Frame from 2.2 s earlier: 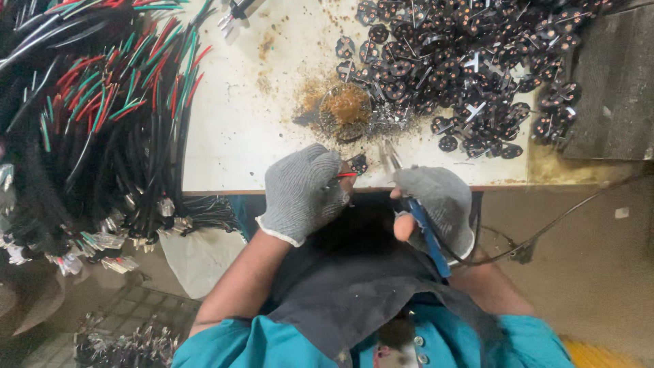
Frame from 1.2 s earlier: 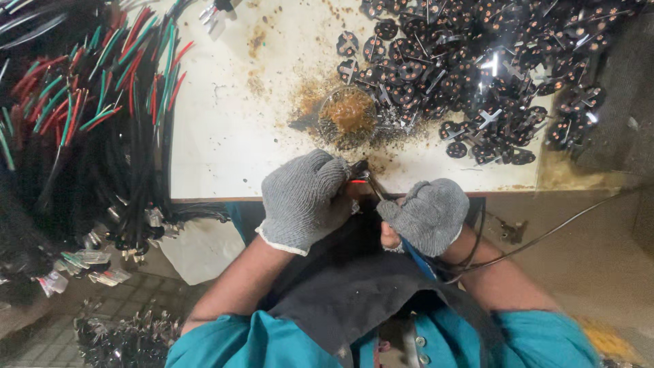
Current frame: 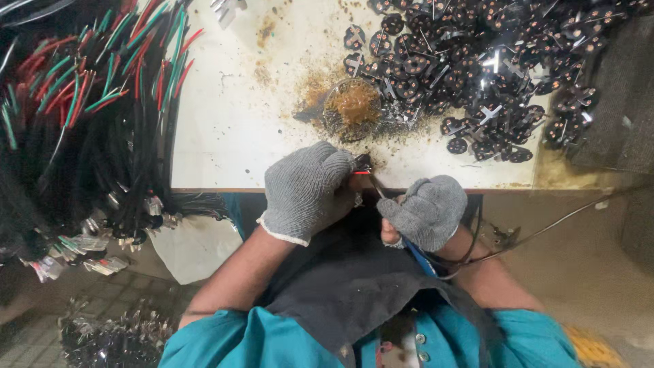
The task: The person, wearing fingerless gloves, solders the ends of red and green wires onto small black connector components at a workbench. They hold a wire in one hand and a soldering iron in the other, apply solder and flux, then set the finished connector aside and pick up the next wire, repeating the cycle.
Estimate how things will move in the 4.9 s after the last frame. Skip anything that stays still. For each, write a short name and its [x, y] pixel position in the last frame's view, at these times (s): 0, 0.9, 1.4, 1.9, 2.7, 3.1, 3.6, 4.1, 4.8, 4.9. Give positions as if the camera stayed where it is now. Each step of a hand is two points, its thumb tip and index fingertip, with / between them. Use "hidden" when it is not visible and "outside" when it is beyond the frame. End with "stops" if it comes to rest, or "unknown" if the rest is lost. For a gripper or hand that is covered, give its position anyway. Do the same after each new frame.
blue-handled soldering iron: [402, 229] [420, 193] [416, 181] [425, 174] [429, 197] [428, 194] [427, 174] [427, 172] [425, 181] [424, 188]
black cable with red and green wires: [357, 174] [355, 174] [357, 174] [359, 174] [350, 195] [350, 193] [288, 118] [299, 117] [291, 154] [304, 180]
round black connector: [363, 163] [363, 163] [361, 163] [362, 162] [357, 161] [356, 160] [308, 81] [314, 81] [303, 111] [331, 151]
left hand: [355, 183]/[343, 178] [352, 180]/[344, 176] [357, 179]/[347, 172] [355, 180]/[348, 174] [359, 204]/[355, 199] [365, 204]/[354, 199] [317, 117]/[302, 120] [324, 115]/[312, 116] [320, 142]/[306, 149] [325, 181]/[313, 181]
right hand: [385, 218]/[387, 207] [387, 190]/[394, 186] [379, 173]/[374, 160] [365, 170]/[371, 170] [369, 208]/[386, 197] [369, 206]/[382, 197] [378, 165]/[383, 164] [378, 164]/[388, 163] [373, 172]/[383, 166] [369, 183]/[382, 171]

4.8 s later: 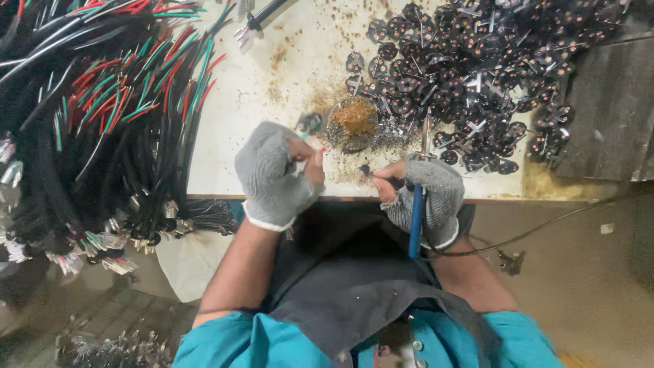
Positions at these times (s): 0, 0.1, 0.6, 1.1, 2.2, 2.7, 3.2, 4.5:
blue-handled soldering iron: [419, 186] [418, 192] [413, 209] [398, 198] [393, 194] [394, 195] [402, 229] [407, 234]
black cable with red and green wires: [298, 158] [309, 183] [348, 214] [348, 190] [349, 183] [349, 183] [351, 178] [349, 186]
round black connector: [310, 123] [334, 160] [372, 199] [359, 183] [359, 176] stops
left hand: [324, 149]/[312, 154] [328, 185]/[317, 183] [357, 234]/[347, 224] [349, 195]/[342, 189] [352, 185]/[349, 183] stops
right hand: [372, 178]/[380, 172] [368, 188]/[379, 176] [367, 206]/[376, 191] [368, 190]/[368, 176] [358, 184]/[371, 179] [353, 185]/[369, 180] [381, 226]/[383, 213] [387, 225]/[382, 211]

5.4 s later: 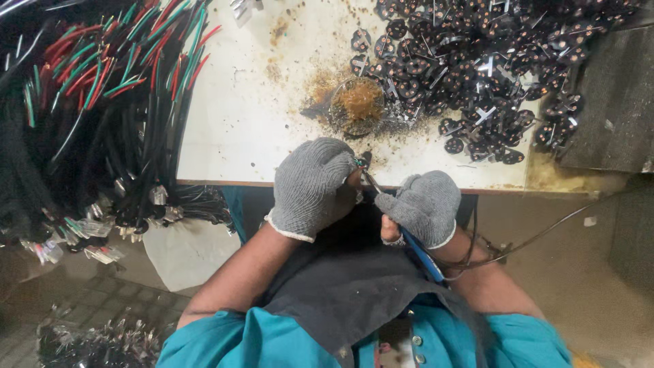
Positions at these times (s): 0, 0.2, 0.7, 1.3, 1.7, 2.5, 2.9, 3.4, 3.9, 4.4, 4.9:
blue-handled soldering iron: [399, 222] [399, 222] [407, 228] [416, 231] [497, 153] [437, 185] [441, 152] [420, 170] [402, 190] [428, 184] [438, 187]
black cable with red and green wires: [354, 170] [354, 169] [352, 170] [353, 168] [355, 167] [353, 170] [353, 169] [355, 171] [355, 172] [349, 166] [337, 192]
round black connector: [362, 163] [362, 162] [363, 164] [363, 162] [364, 162] [363, 162] [363, 163] [361, 164] [363, 164] [364, 157] [387, 164]
round black connector: [454, 146] [454, 146] [454, 146] [454, 146] [454, 144] [395, 163] [408, 136] [389, 156] [387, 159] [386, 161] [399, 159]
left hand: [358, 172]/[350, 170] [357, 172]/[350, 170] [358, 173]/[350, 170] [358, 171]/[352, 167] [358, 170]/[353, 168] [358, 170]/[351, 167] [358, 171]/[351, 168] [354, 176]/[348, 170] [356, 174]/[349, 170] [355, 167]/[346, 164] [326, 207]/[322, 185]
right hand: [384, 209]/[384, 204] [382, 209]/[389, 202] [387, 222]/[380, 207] [397, 220]/[390, 208] [452, 142]/[492, 125] [401, 171]/[404, 160] [409, 140]/[410, 134] [390, 165]/[389, 156] [381, 181]/[374, 173] [372, 181]/[394, 165] [378, 186]/[410, 160]

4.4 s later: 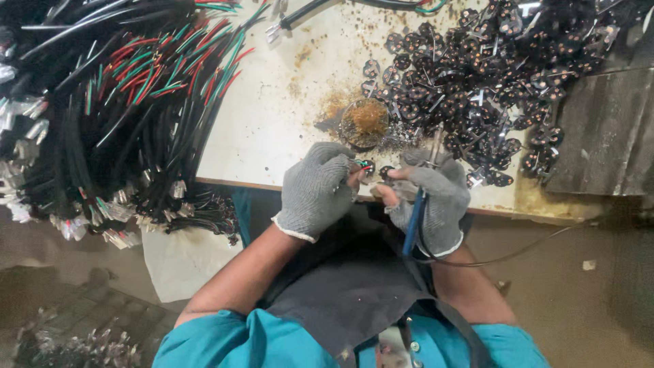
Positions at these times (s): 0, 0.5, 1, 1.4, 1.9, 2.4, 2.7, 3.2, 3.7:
blue-handled soldering iron: [423, 192] [432, 194] [410, 188] [407, 190] [406, 194] [440, 212] [417, 204] [428, 195] [428, 197]
black cable with red and green wires: [354, 174] [341, 196] hidden hidden hidden hidden hidden hidden hidden
round black connector: [368, 167] [388, 175] hidden hidden hidden hidden hidden hidden hidden
black cable with red and green wires: hidden hidden hidden hidden [9, 186] [363, 217] [347, 213] [328, 217] [324, 205]
left hand: [359, 175]/[351, 171] [330, 210]/[328, 189] [428, 247]/[448, 238] [199, 148]/[182, 130] [64, 160]/[72, 152] [353, 221]/[344, 228] [360, 223]/[358, 209] [275, 211]/[265, 214] [234, 208]/[233, 212]
right hand: [373, 188]/[394, 173] [379, 190]/[408, 168] [384, 195]/[389, 172] [384, 180]/[384, 173] [380, 183]/[381, 167] [383, 211]/[384, 202] [373, 207]/[376, 202] [382, 199]/[387, 195] [380, 200]/[388, 190]

